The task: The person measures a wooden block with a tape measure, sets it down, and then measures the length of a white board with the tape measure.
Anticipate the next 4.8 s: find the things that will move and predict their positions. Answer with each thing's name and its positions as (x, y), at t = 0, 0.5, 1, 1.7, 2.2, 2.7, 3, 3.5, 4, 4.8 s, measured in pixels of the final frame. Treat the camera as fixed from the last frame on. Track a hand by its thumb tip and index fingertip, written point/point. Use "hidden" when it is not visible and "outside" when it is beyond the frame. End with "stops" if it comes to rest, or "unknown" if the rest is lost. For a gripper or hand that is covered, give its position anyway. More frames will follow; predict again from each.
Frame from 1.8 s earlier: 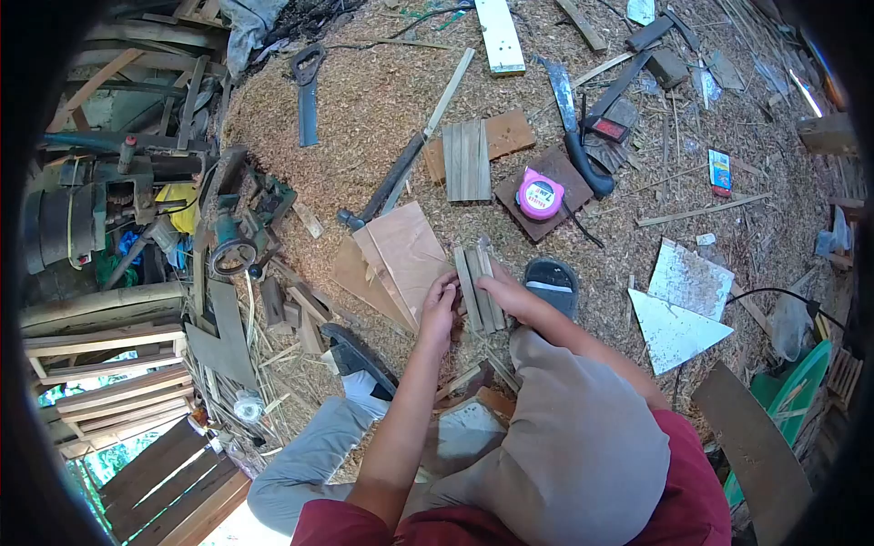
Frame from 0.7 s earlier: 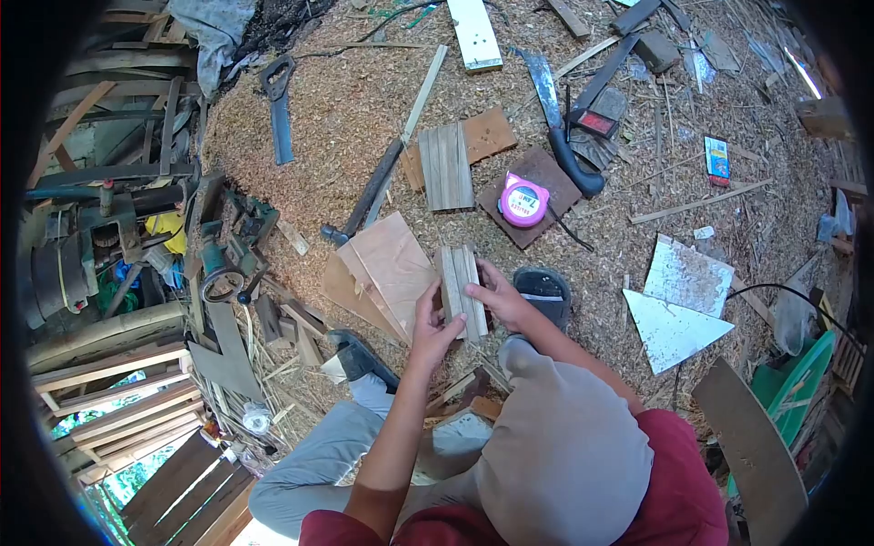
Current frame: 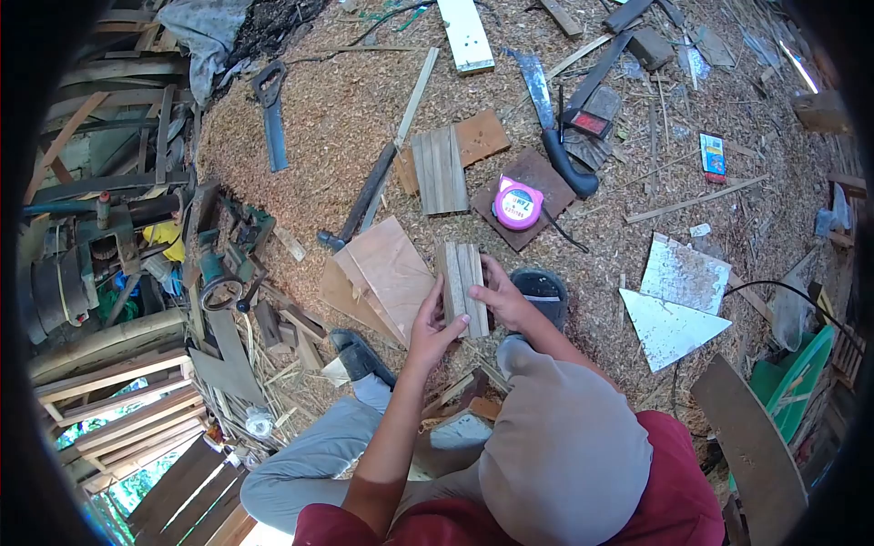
bundle of short wooden strips: (463, 289) (461, 292) (461, 291) (460, 282) (482, 288) (478, 285) (483, 280) (481, 282) (432, 265) (404, 211)
left hand: (467, 319)/(441, 277) (469, 328)/(440, 280) (470, 328)/(442, 280) (476, 319)/(444, 277) (461, 292)/(449, 252) (461, 281)/(452, 246) (487, 275)/(470, 237) (484, 277)/(460, 241) (389, 300)/(362, 289) (417, 205)/(404, 193)

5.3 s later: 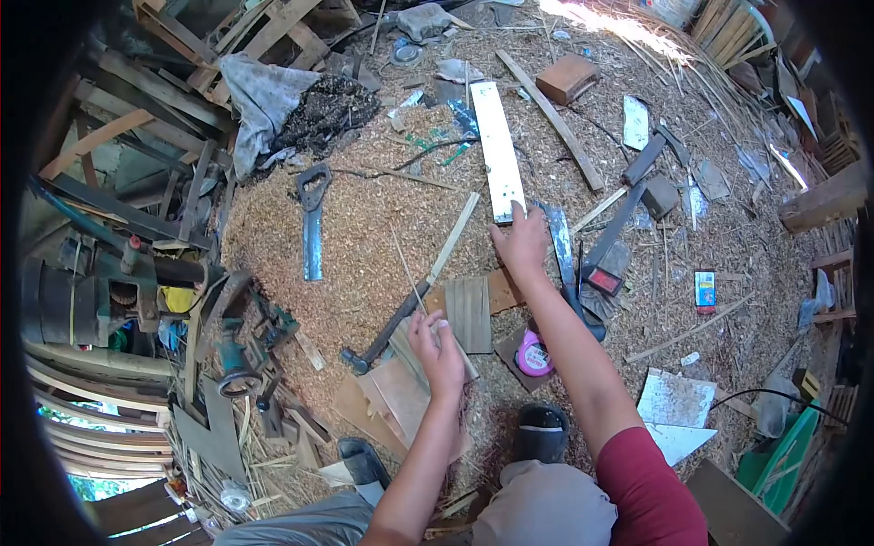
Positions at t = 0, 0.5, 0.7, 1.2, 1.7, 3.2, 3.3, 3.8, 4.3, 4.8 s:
bundle of short wooden strips: (429, 348) (344, 533) stops
long white board: (497, 150) (509, 155) (523, 172) (460, 372) (455, 409) outside outside (267, 537) outside outside
pink and teal tape measure: (535, 355) (535, 355) (535, 355) (535, 355) (535, 356) hidden hidden outside outside outside
left hand: (443, 325)/(441, 316) (444, 343)/(440, 332) (435, 364)/(426, 353) (489, 402)/(477, 367) (454, 377)/(452, 364) unknown
right hand: (497, 229)/(519, 202) (518, 219)/(532, 217) (535, 243)/(546, 243) (551, 403)/(550, 376) (530, 373)/(541, 336) unknown

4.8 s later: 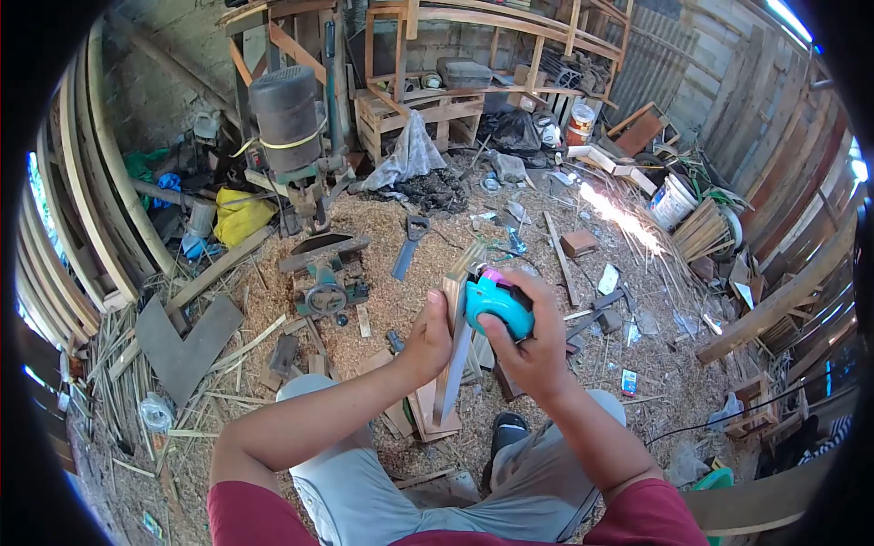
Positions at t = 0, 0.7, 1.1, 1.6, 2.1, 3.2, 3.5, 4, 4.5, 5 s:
long white board: (455, 334) (435, 336) (401, 335) (350, 308) (334, 351) (325, 367) (328, 367) (324, 364) (321, 359) (312, 356)
pink and teal tape measure: (497, 304) (470, 342) (438, 371) (446, 380) (476, 422) (472, 450) (470, 449) (464, 457) stops
left hand: (434, 288)/(479, 288) (417, 309)/(454, 290) (342, 288)/(414, 263) (286, 248)/(323, 234) (227, 263)/(267, 256) (222, 264)/(260, 260) (224, 267)/(263, 260) (224, 264)/(267, 261) stops
right hand: (481, 320)/(507, 272) (464, 359)/(458, 292) (438, 382)/(414, 335) (445, 393)/(437, 348) (474, 434)/(475, 404) (465, 465)/(469, 431) (459, 468)/(459, 437) (457, 464)/(451, 450) (452, 456)/(448, 450) (455, 456)/(449, 448)

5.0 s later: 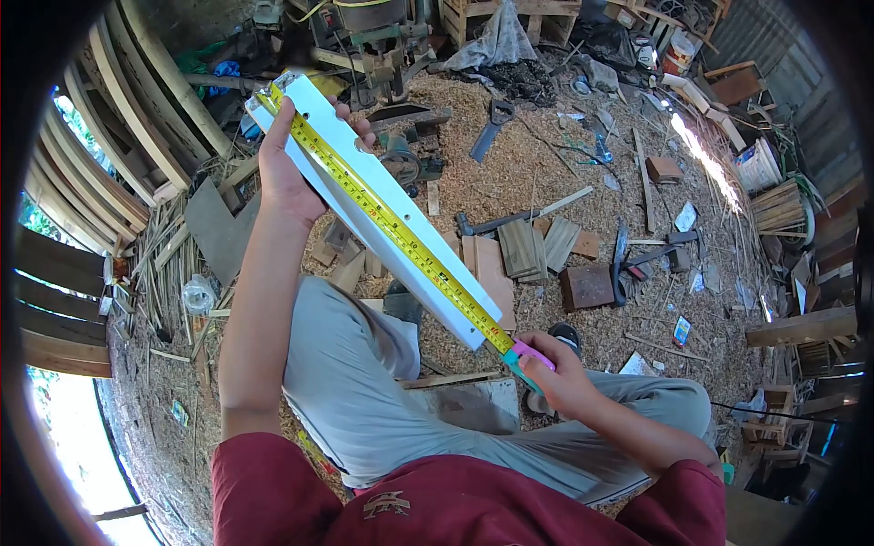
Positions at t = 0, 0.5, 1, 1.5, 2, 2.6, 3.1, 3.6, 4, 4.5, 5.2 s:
long white board: (377, 214) (372, 217) (377, 228) (385, 227) (386, 228) (374, 216) (351, 208) (351, 205) (356, 204) (360, 205) (366, 208)
left hand: (288, 99)/(337, 98) (255, 105)/(304, 100) (271, 108)/(320, 108) (276, 106)/(331, 103) (280, 110)/(330, 105) (244, 110)/(329, 103) (224, 120)/(312, 97) (225, 119)/(316, 93) (230, 115)/(324, 92) (234, 114)/(325, 93) (238, 115)/(329, 94)
right hand: (518, 360)/(512, 349) (520, 357)/(521, 353) (516, 358)/(515, 360) (517, 364)/(507, 353) (508, 365)/(502, 357) (514, 358)/(508, 354) (518, 375)/(504, 365) stops

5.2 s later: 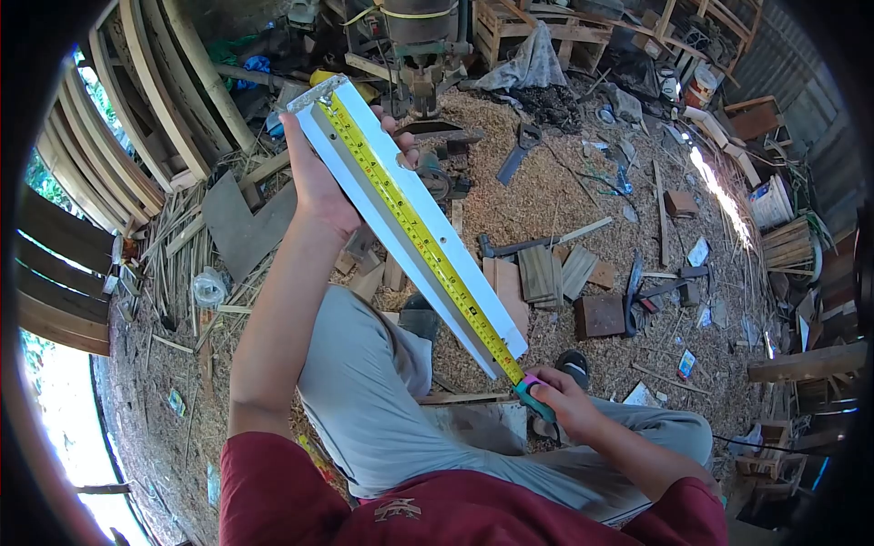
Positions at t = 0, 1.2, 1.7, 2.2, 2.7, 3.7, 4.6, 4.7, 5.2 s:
long white board: (411, 229) (419, 232) (423, 239) (424, 238) (426, 239) (423, 231) (425, 230) stops
left hand: (285, 116)/(383, 108) (291, 117)/(389, 108) (294, 115)/(395, 115) (300, 114)/(395, 117) (300, 117)/(396, 118) (299, 117)/(393, 108) (306, 114)/(401, 109) (306, 113)/(401, 108) (312, 109)/(410, 107)

